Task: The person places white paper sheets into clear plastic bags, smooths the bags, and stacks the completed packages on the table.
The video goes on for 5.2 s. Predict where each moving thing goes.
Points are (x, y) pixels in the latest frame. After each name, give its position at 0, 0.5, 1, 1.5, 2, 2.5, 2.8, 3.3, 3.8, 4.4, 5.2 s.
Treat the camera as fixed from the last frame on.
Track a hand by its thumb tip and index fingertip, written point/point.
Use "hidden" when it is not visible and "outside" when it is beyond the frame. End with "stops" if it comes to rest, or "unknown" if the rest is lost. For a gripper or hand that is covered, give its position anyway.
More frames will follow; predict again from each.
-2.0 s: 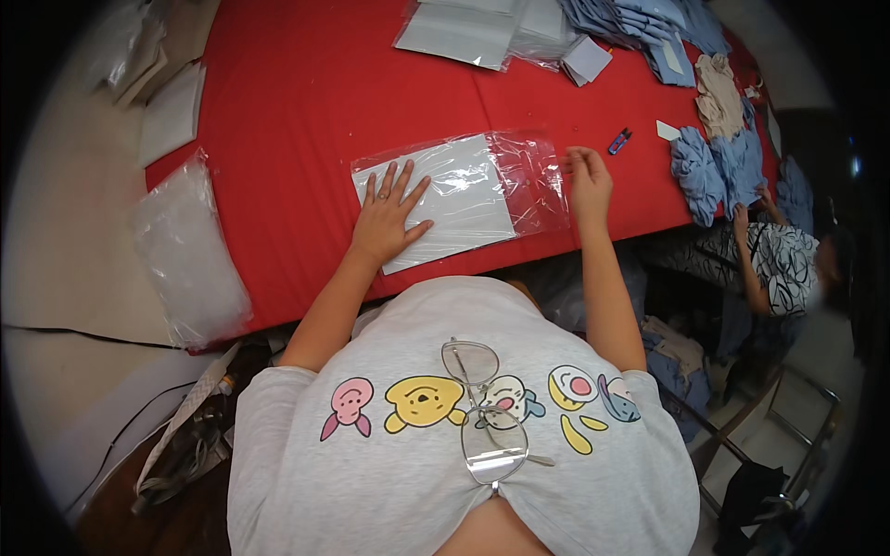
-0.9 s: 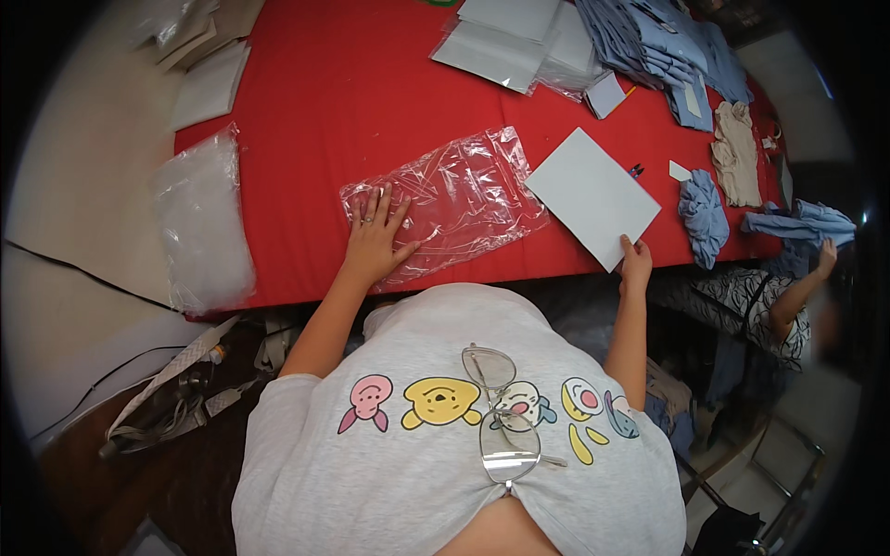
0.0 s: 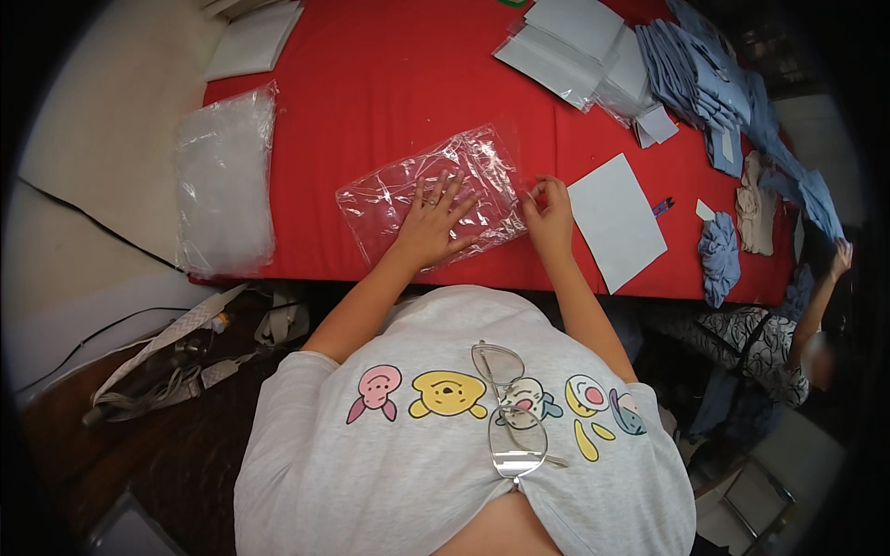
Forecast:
white paper sheet: (551, 64) (551, 64) (551, 64) (520, 79) (434, 201) stops
clear plastic bag: (551, 64) (551, 64) (551, 64) (527, 77) (439, 199) (442, 196) (446, 202) (450, 193) (450, 193) (450, 193) (447, 201)
left hand: (474, 240)/(476, 193) (490, 218)/(503, 179) (511, 210)/(523, 164) (411, 139)/(425, 129) (358, 219)/(347, 202) (280, 204)/(259, 182) (318, 192)/(289, 171) unknown
right hand: (526, 199)/(534, 191) (499, 231)/(501, 200) (566, 99)/(564, 76) (605, 126)/(586, 107) (516, 187)/(515, 153) (497, 223)/(503, 216) (500, 213)/(506, 213) (584, 203)/(586, 210) (500, 216)/(512, 181) (504, 220)/(516, 184) (520, 219)/(534, 206)

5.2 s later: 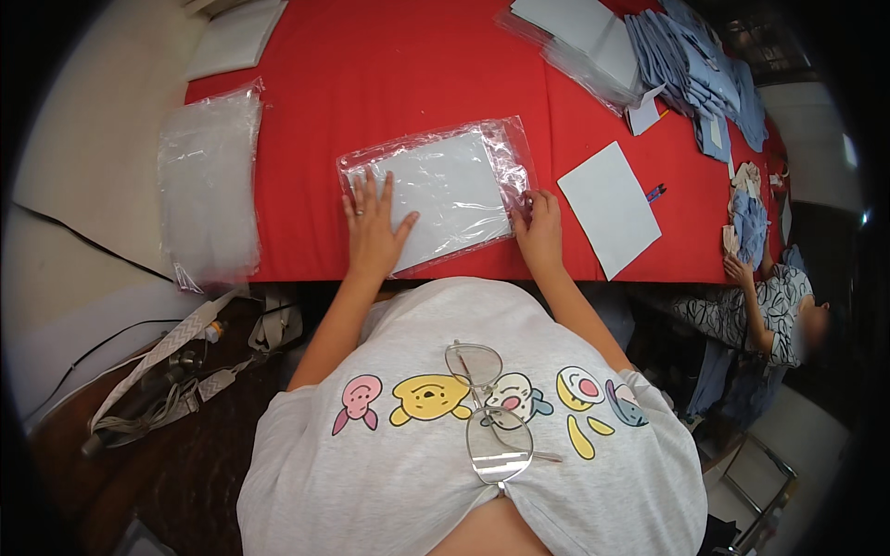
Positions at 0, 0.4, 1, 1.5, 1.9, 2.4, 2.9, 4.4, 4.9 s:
white paper sheet: (434, 199) (434, 199) (434, 199) (434, 199) (434, 199) (437, 203) (487, 203) (606, 214) (618, 211)
right hand: (518, 210)/(530, 196) (548, 196)/(552, 201) (513, 181)/(522, 160) (543, 176)/(551, 181) (583, 165)/(574, 165) (506, 205)/(505, 212) (619, 234)/(615, 233) (648, 243)/(663, 243) (539, 179)/(547, 180)

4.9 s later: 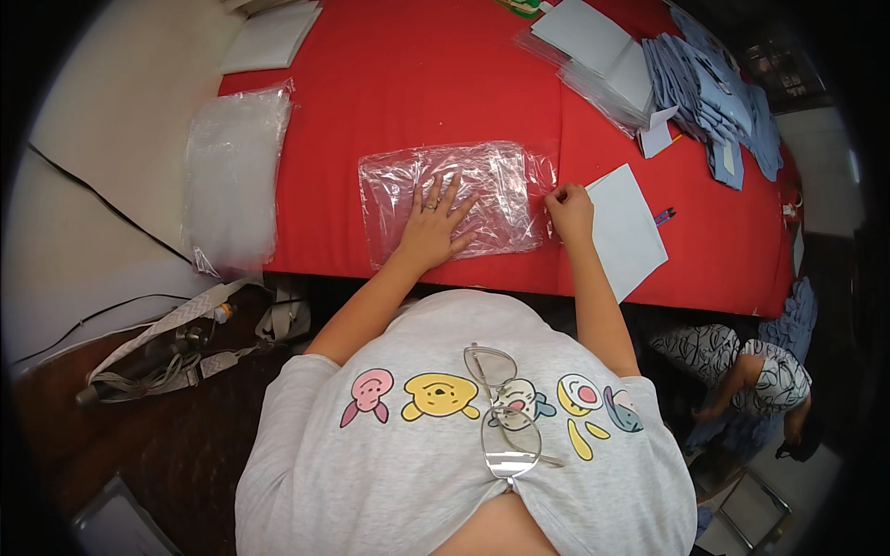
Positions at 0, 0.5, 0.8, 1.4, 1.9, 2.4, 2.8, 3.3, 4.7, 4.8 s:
white paper sheet: (574, 32) (574, 32) (574, 32) (574, 32) (574, 32) outside (446, 225) (452, 209) (457, 203) (457, 203)
clear plastic bag: (570, 36) (570, 36) (570, 36) (570, 36) (570, 36) outside (456, 218) (458, 204) (471, 200) (472, 199)
left hand: (473, 236)/(475, 196) (511, 226)/(523, 185) (510, 229)/(521, 182) (508, 200)/(516, 162) (463, 254)/(457, 214) (390, 232)/(403, 226) (353, 181)/(398, 181) (431, 197)/(414, 151) (457, 223)/(450, 181) (457, 223)/(450, 180)
right hand: (548, 195)/(557, 197) (542, 195)/(565, 185) (526, 216)/(530, 201) (499, 241)/(511, 210) (581, 61)/(598, 43) (606, 13)/(593, 1) (537, 190)/(515, 184) (524, 239)/(532, 226) (583, 209)/(587, 214) (584, 208)/(588, 214)

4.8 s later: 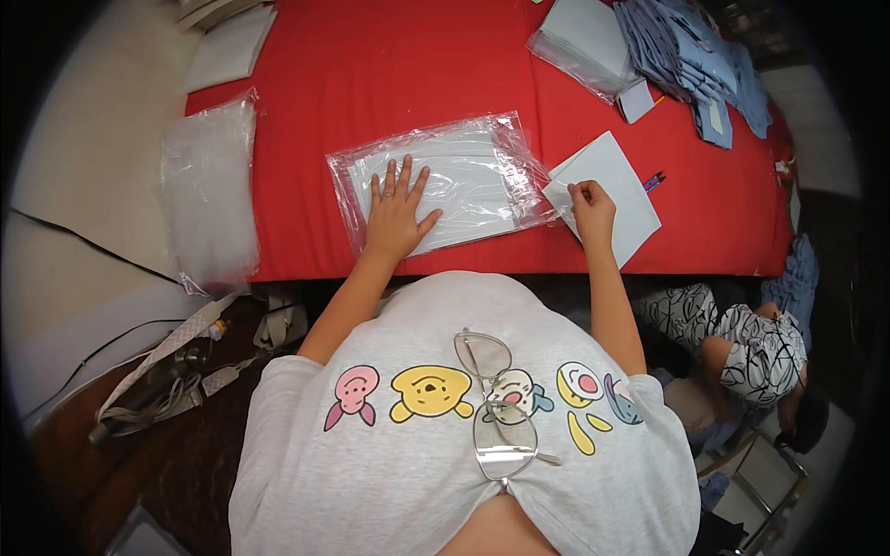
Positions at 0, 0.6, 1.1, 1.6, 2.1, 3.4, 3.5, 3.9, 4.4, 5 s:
white paper sheet: (438, 189) (438, 189) (438, 189) (438, 189) (430, 193) (618, 204) stops
clear plastic bag: (451, 185) (447, 186) (451, 185) (446, 187) (441, 188) (441, 185) (433, 187) (425, 190) (417, 192) (416, 198)
right hand: (570, 182)/(575, 187) (550, 141)/(556, 140) (531, 159)/(518, 156) (511, 176)/(516, 179) (495, 182)/(503, 185) (538, 177)/(547, 169) (534, 175)/(541, 165) (500, 198)/(503, 164) (490, 179)/(500, 159) (507, 154)/(513, 155)

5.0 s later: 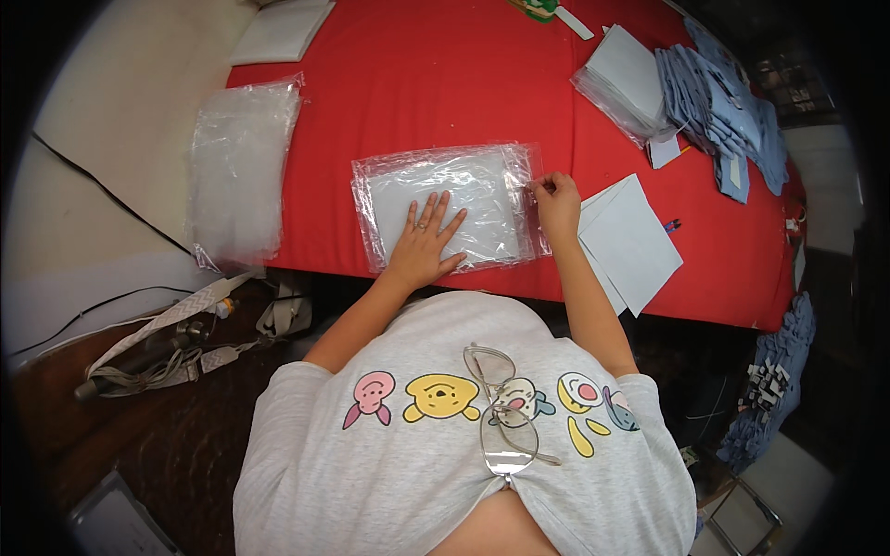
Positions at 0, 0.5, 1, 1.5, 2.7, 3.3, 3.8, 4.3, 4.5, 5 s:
white paper sheet: (445, 213) (448, 210) (569, 213) (453, 194) (452, 204) (452, 204) (452, 204) (458, 201) (571, 197) (634, 238)
clear plastic bag: (453, 207) (455, 204) (565, 192) (471, 190) (470, 202) (474, 201) (474, 200) (471, 201) (462, 197) (470, 199)
left hand: (464, 256)/(466, 211) (455, 255)/(454, 209) (469, 213)/(462, 172) (411, 215)/(400, 196) (462, 227)/(451, 185) unknown
right hand: (537, 182)/(542, 183) (545, 180)/(550, 183) (634, 158)/(614, 151) (571, 160)/(578, 155) (583, 223)/(587, 221) (580, 176)/(581, 180) (549, 186)/(539, 184) (512, 209)/(524, 219) (623, 215)/(619, 217) (609, 216)/(620, 214)

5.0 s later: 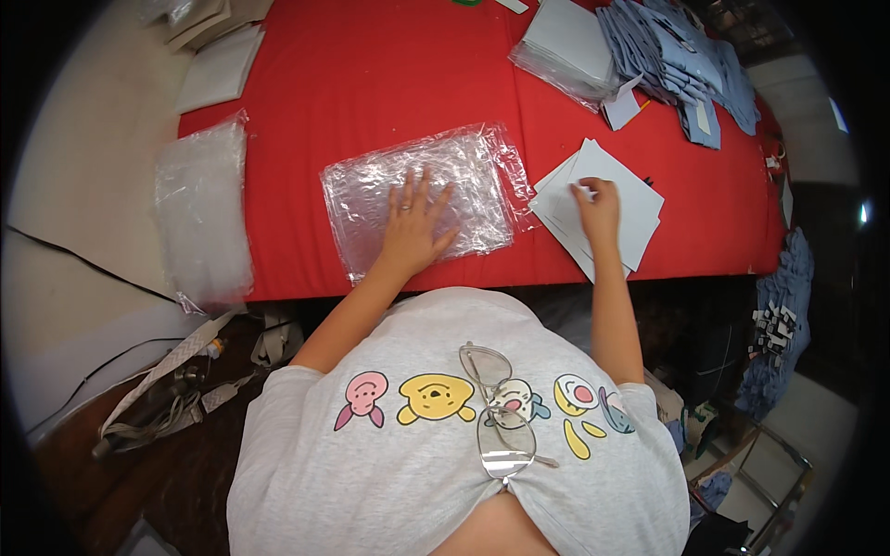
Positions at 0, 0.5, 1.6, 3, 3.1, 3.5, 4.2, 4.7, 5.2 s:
clear plastic bag: (428, 199) (413, 204) (412, 203) (211, 196) (209, 192) (216, 203) (212, 201) (213, 189) (197, 184)
stack of clear plastic bags: (203, 214) (203, 214) (203, 214) (203, 214) (203, 214) (203, 214) (206, 206) (209, 194) (191, 189)
left hand: (460, 230)/(450, 184) (469, 226)/(467, 184) (467, 191)/(474, 159) (187, 229)/(170, 216) (179, 232)/(152, 222) (237, 168)/(209, 162) (209, 276)/(200, 295) (205, 257)/(209, 259) (202, 233)/(213, 225)
right hand: (576, 189)/(588, 185) (500, 203)/(504, 190) (469, 232)/(483, 185) (507, 190)/(506, 179) (506, 188)/(506, 179) (514, 192)/(514, 184) (475, 159)/(473, 156) (252, 158)/(266, 160) (236, 180)/(229, 167)

